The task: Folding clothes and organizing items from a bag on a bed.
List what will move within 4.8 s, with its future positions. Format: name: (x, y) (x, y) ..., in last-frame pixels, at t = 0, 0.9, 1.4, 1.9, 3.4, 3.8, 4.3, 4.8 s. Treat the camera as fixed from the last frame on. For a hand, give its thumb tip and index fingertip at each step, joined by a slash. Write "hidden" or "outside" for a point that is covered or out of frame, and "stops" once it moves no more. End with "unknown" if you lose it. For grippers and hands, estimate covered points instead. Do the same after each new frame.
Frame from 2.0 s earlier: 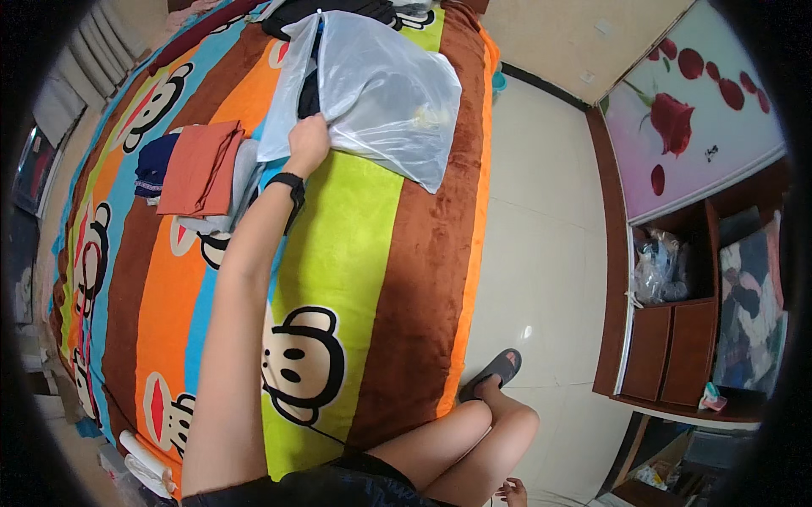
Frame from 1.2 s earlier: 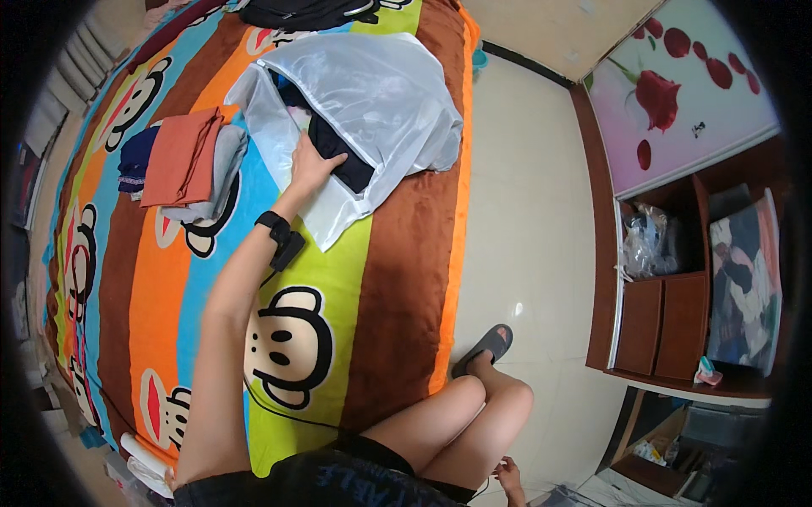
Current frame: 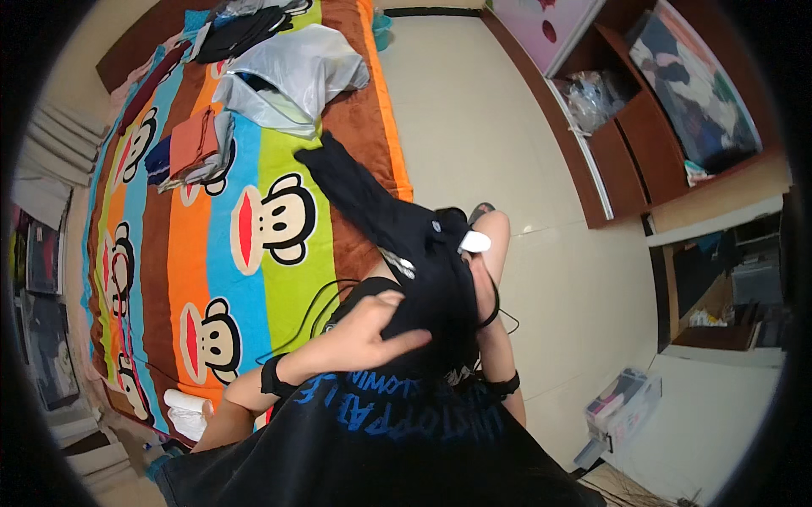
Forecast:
black strappy dress with side stripes: (406, 241) (415, 294) (411, 280) (415, 280) (414, 314) (419, 339) (438, 302) (433, 298)
left hand: (424, 332)/(407, 322) (324, 342)/(333, 317) (375, 352)/(378, 328) (329, 266)/(352, 264) unknown
right hand: (476, 249)/(452, 235) (510, 303)/(495, 291) (421, 360)/(421, 311) (418, 353)/(412, 323) (499, 307)/(515, 217) (414, 235)/(423, 221) (450, 236)/(451, 214) (483, 250)/(480, 232)

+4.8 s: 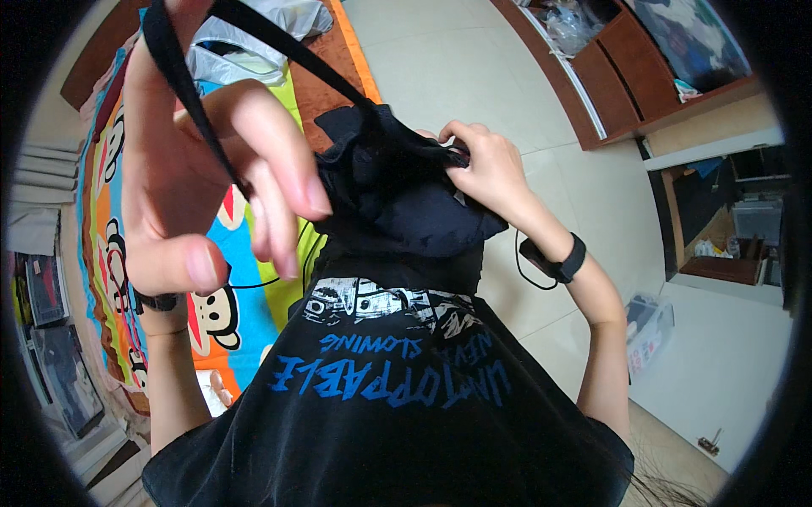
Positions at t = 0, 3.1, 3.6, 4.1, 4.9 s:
black strappy dress with side stripes: (400, 190) hidden (242, 138) (264, 260) (269, 268)

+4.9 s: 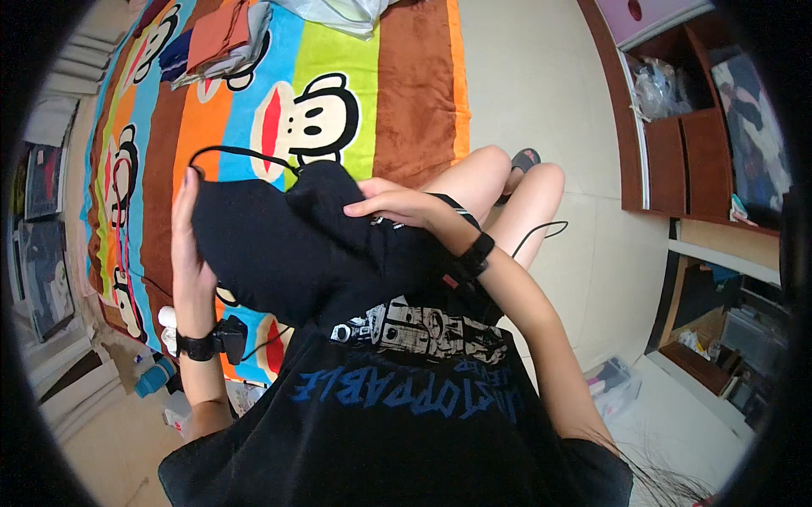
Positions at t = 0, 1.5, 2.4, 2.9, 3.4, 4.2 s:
black strappy dress with side stripes: (311, 247) outside hidden (333, 9) outside (373, 162)

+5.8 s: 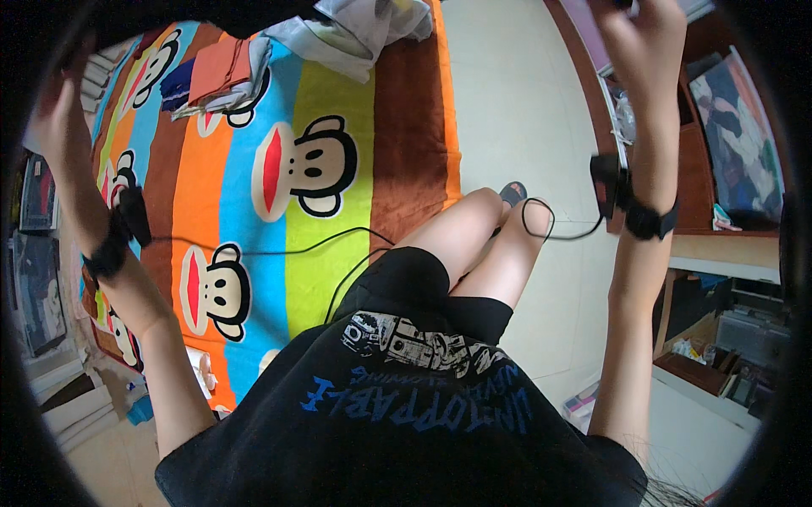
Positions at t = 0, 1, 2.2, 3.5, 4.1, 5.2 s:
black strappy dress with side stripes: (209, 13) (373, 186) (374, 178) (374, 173) (378, 166) (380, 174)
right hand: outside (471, 317)/(461, 284) (445, 93)/(444, 81) (468, 84)/(474, 84) (441, 113)/(441, 97) (429, 301)/(424, 265)

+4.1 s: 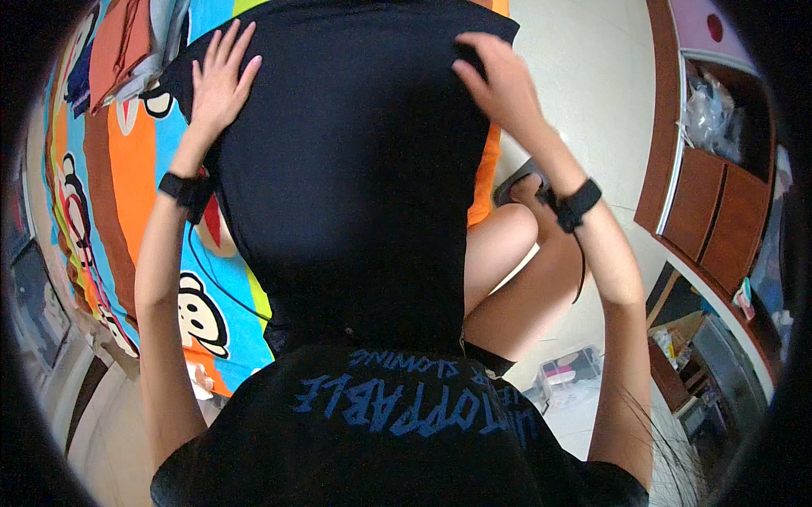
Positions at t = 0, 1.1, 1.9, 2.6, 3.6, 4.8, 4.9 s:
black strappy dress with side stripes: (349, 165) (348, 193) (339, 210) (359, 154) (356, 177) (377, 190) (372, 191)
left hand: (260, 53)/(256, 19) (341, 316)/(335, 287) (211, 101)/(201, 98) (198, 56)/(199, 60) (480, 71)/(469, 50) (488, 13)/(469, 2) outside
right hand: (455, 78)/(459, 49) (414, 343)/(409, 316) (428, 339)/(434, 316) (431, 326)/(436, 310) (425, 303)/(448, 293) (425, 323)/(442, 315) (425, 322)/(440, 314)

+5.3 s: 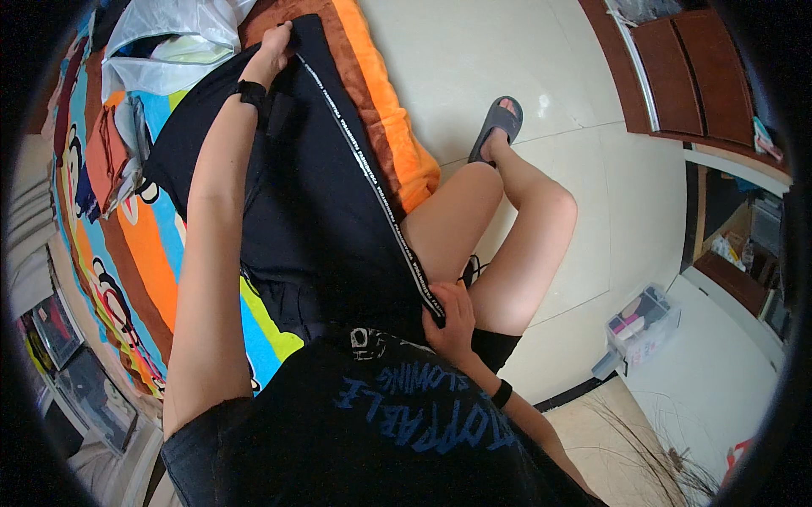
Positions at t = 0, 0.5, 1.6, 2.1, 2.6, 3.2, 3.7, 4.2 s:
black strappy dress with side stripes: (304, 196) (300, 194) (304, 180) (299, 179) (303, 196) (270, 182) (277, 217) (302, 187)
left hand: (290, 17)/(298, 23) (291, 20)/(279, 12) (315, 8)/(303, 7) (315, 55)/(314, 31) (315, 69)/(321, 34) (398, 225)/(403, 201) (240, 201)/(230, 189) (205, 172)/(201, 179)
right hand: (429, 302)/(435, 286) (426, 310)/(425, 282) (374, 196)/(362, 168) (391, 256)/(383, 203) (402, 263)/(393, 237) (415, 288)/(411, 255) (411, 273)/(398, 255) (303, 315)/(295, 297)

